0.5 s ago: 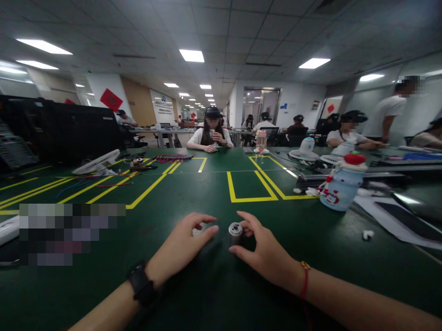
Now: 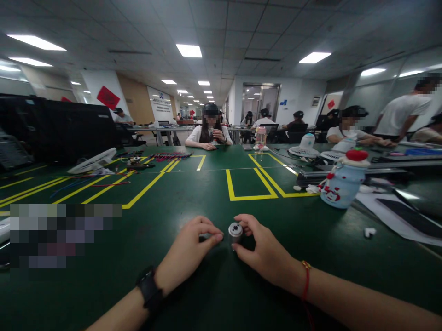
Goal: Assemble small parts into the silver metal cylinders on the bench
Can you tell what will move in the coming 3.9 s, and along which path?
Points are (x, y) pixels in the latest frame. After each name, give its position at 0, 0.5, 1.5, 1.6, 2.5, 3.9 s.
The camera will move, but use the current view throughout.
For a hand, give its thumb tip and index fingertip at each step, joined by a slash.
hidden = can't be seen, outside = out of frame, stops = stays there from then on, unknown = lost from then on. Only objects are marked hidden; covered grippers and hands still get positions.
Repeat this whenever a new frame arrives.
silver metal cylinder: (235, 234) (236, 238) (336, 226) (336, 226) (333, 225) (245, 232)
left hand: (222, 233)/(224, 236) (221, 235)/(223, 229) (191, 225)/(195, 230) (190, 225)/(195, 230) (193, 227)/(196, 233) (221, 239)/(226, 232)
right hand: (239, 247)/(235, 219) (237, 250)/(229, 224) (224, 249)/(219, 246) (228, 243)/(225, 246) (341, 220)/(333, 206) (247, 243)/(240, 220)

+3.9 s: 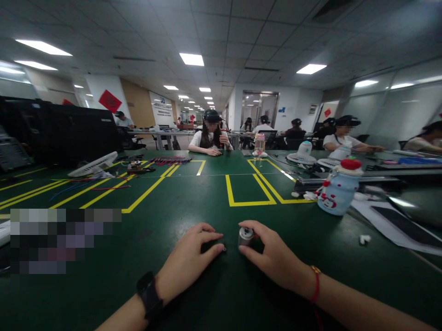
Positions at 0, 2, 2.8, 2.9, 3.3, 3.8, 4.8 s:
silver metal cylinder: (245, 238) (335, 232) (234, 244) (235, 243) (235, 243) (331, 230) (333, 233)
small dark metal part: (224, 249) hidden (233, 236) (231, 240) (224, 252) (223, 252) hidden
left hand: (222, 244)/(226, 238) (198, 239)/(201, 242) (224, 237)/(228, 232) (232, 233)/(236, 231) (223, 249)/(227, 247) (197, 237)/(200, 230) (201, 243)/(205, 241)
right hand: (246, 249)/(241, 226) (344, 224)/(338, 213) (235, 258)/(235, 217) (235, 258)/(237, 219) (238, 256)/(236, 226) (325, 230)/(330, 218) (341, 217)/(342, 219)

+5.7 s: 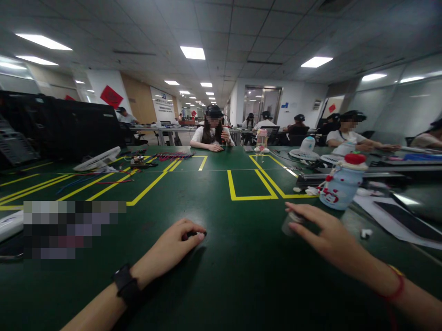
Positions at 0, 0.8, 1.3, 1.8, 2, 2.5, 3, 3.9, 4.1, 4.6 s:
silver metal cylinder: (291, 224) (233, 232) (297, 216) (328, 224) (328, 224) (328, 224) (328, 224) (233, 233) (234, 232) (259, 223)
small dark metal part: hidden (232, 225) (224, 242) (224, 242) hidden hidden hidden (233, 226) (231, 229) (225, 243)
left hand: (204, 233)/(208, 233) (225, 229)/(228, 229) (201, 228)/(205, 223) (198, 229)/(201, 229) (197, 229)/(199, 229) (199, 229)/(201, 230) (199, 228)/(201, 230) (218, 225)/(219, 221) (232, 223)/(235, 222) (216, 236)/(220, 230)
right hand: (295, 227)/(286, 208) (235, 245)/(233, 218) (296, 222)/(296, 205) (270, 237)/(268, 214) (226, 243)/(224, 238) (339, 214)/(339, 211) (333, 214)/(332, 212) (233, 245)/(233, 209) (236, 244)/(236, 212) (262, 230)/(263, 214)

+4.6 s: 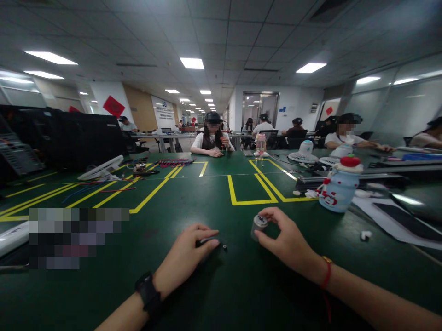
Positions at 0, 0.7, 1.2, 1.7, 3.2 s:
silver metal cylinder: (259, 227) (331, 228) (331, 228) (331, 228) (276, 220)
left hand: (217, 241)/(221, 235) (199, 232)/(201, 237) (199, 234)/(202, 239) (198, 235)/(202, 240) (212, 237)/(216, 229)
right hand: (262, 234)/(262, 218) (237, 251)/(233, 237) (335, 213)/(337, 213) (337, 221)/(336, 207) (279, 226)/(278, 208)

